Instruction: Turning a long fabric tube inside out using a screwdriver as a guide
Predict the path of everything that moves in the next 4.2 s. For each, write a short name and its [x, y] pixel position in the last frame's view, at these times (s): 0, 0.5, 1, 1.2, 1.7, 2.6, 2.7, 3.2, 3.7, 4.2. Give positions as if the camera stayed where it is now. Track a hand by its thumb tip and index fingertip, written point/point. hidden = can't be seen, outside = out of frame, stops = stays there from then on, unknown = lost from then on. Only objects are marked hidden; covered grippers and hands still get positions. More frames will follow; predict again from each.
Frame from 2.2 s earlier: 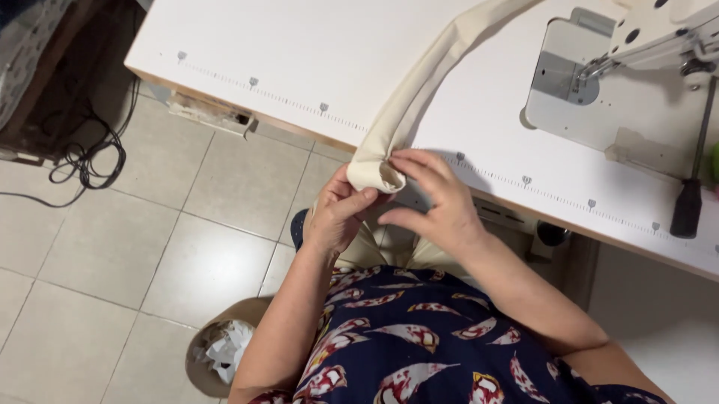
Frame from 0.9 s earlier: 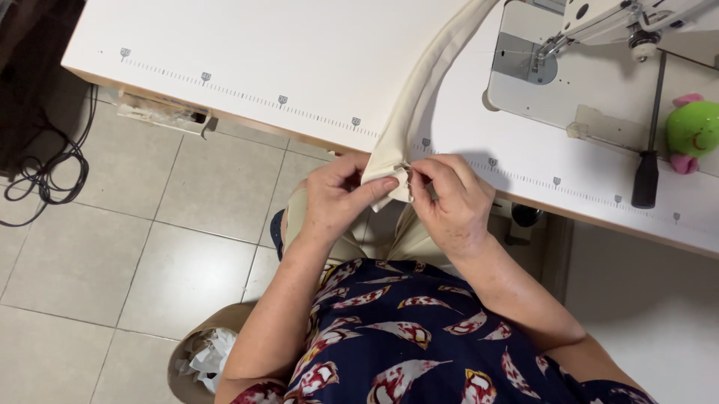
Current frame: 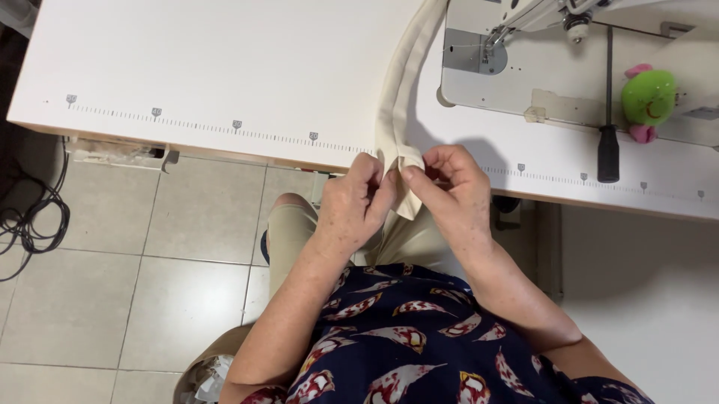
long cream fabric tube: [395, 95] [410, 87] [409, 95] [409, 98] [405, 83] [428, 86] [427, 82] [441, 89] [497, 28] [468, 62]
left hand: [390, 175]/[378, 186] [395, 171]/[385, 162] [388, 176]/[380, 161] [388, 179]/[381, 162] [388, 156]/[392, 152] [413, 158]/[420, 144] [411, 162]/[415, 138] [414, 157]/[428, 159] [431, 169]/[437, 168] [445, 163]/[452, 158]
right hand: [404, 171]/[423, 162] [413, 163]/[429, 163] [408, 166]/[415, 154] [405, 172]/[407, 161] [416, 166]/[415, 150] [437, 147]/[428, 133] [441, 146]/[432, 138] [439, 197]/[436, 167] [459, 195]/[471, 176] [463, 181]/[463, 172]

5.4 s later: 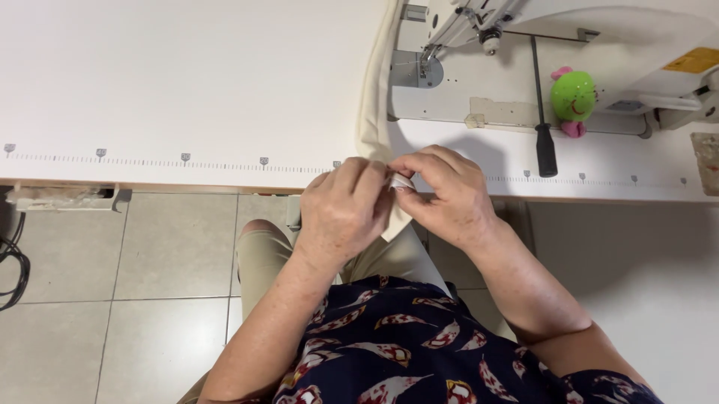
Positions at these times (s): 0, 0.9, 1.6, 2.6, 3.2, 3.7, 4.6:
long cream fabric tube: [372, 107] [339, 112] [298, 197] [265, 125] [292, 120] [213, 213] [291, 100]
left hand: [385, 181]/[380, 174] [303, 207]/[303, 181] [277, 255]/[274, 228] [226, 262]/[212, 243] [211, 289]/[189, 269] [124, 352]/[117, 346] [184, 322]/[154, 279]
right hand: [398, 177]/[393, 165] [323, 205]/[316, 193] [311, 197]/[300, 184] [207, 254]/[204, 243] [194, 276]/[198, 265] [223, 202]/[235, 202] [185, 298]/[213, 292]

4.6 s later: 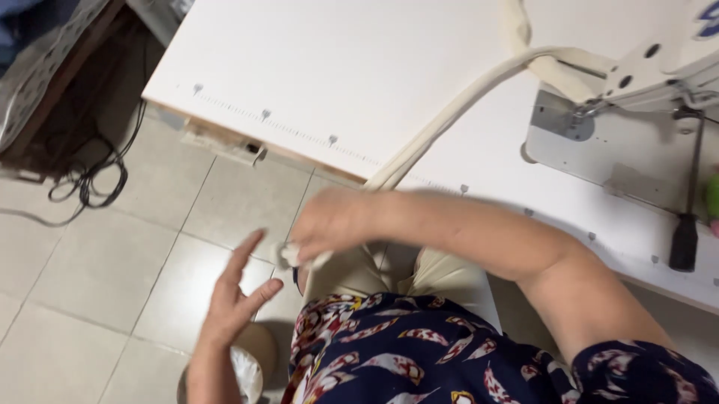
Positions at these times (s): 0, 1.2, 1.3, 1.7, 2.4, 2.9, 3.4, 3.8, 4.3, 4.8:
long cream fabric tube: [449, 116] [522, 174] [544, 181] [551, 197] [558, 194] [501, 180] [532, 191] [539, 202] [568, 210] [578, 210]
left hand: [279, 282]/[260, 233] [522, 133]/[531, 117] [588, 179]/[557, 172] [542, 167]/[511, 185] [474, 161]/[444, 152] [474, 158]/[449, 148] [527, 193]/[528, 187] [541, 194]/[539, 194] [555, 197]/[551, 191] [552, 194]/[551, 199]
right hand: [295, 263]/[316, 265] [548, 189]/[541, 194] [540, 191]/[532, 196] [586, 214]/[573, 224] outside [512, 198]/[528, 182] [528, 199]/[534, 185] [540, 214]/[543, 210] [593, 218]/[587, 215] [605, 223]/[604, 212]

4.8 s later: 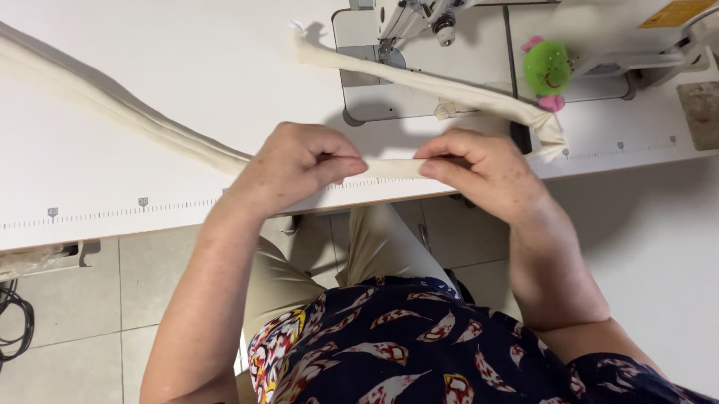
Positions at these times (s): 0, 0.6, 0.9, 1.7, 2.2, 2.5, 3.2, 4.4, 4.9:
long cream fabric tube: [393, 168] [389, 174] [390, 173] [380, 167] [375, 168] [390, 168] [385, 176] [379, 181] [386, 179]
left hand: [361, 166]/[364, 169] [373, 175]/[372, 167] [384, 191]/[379, 175] [378, 169]/[372, 162] [358, 156]/[359, 159] [369, 176]/[360, 184] [374, 183]/[361, 189] [360, 179]/[359, 174] [380, 185]/[381, 172]
right hand: [422, 168]/[418, 158] [407, 178]/[408, 167] [401, 170]/[400, 161] [384, 171]/[379, 156] [387, 171]/[385, 169] [412, 156]/[420, 154] [403, 177]/[392, 165] [401, 178]/[394, 180] [393, 192]/[400, 177]

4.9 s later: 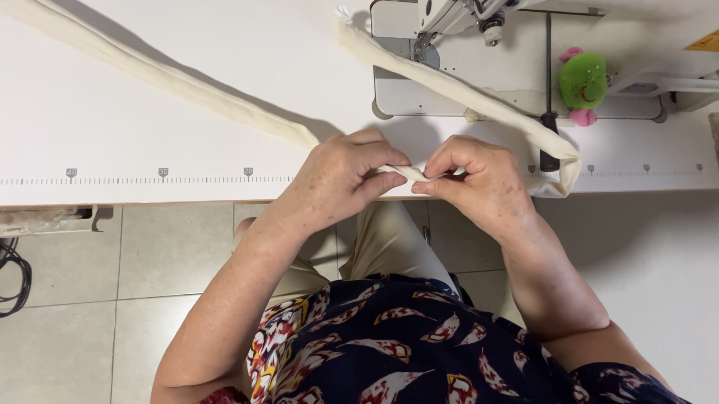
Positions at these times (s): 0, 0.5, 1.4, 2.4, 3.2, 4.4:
long cream fabric tube: [411, 173] [412, 173] [413, 168] [399, 161] [400, 155] [406, 162]
left hand: [406, 178]/[408, 165] [392, 167]/[394, 167] [396, 176]/[402, 169] [391, 166]/[385, 153] [372, 143]/[377, 145] [389, 148]/[392, 138]
right hand: [416, 187]/[424, 173] [431, 176]/[438, 173] [438, 154]/[446, 174] [415, 159]/[422, 173] [431, 166]/[428, 168] [437, 165]/[433, 175]

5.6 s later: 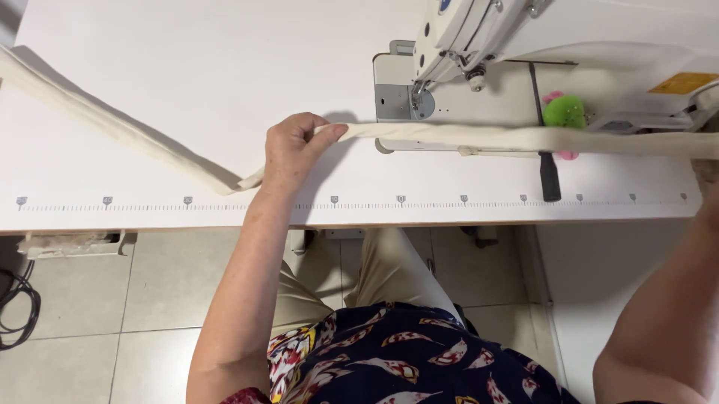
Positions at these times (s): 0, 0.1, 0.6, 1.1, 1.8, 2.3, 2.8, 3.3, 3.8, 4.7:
long cream fabric tube: [376, 130] [370, 138] [373, 159] [378, 158] [404, 179] [407, 183] [407, 185] [414, 191] [393, 192] [370, 165]
left hand: [342, 128]/[332, 140] [345, 133]/[338, 142] [357, 160]/[353, 157] [360, 157]/[357, 154] [399, 186]/[398, 185] [401, 179]/[394, 176] [395, 184]/[393, 180] [409, 197]/[408, 191] [365, 187]/[379, 174] [338, 150]/[327, 146]
right hand: [718, 133]/[713, 115] [620, 176]/[660, 140] [372, 136]/[383, 173] [402, 164]/[398, 156] [425, 171]/[423, 188] [424, 193]/[419, 167] [441, 190]/[429, 194] [427, 203]/[424, 201] [432, 207]/[429, 216] [440, 185]/[436, 165]

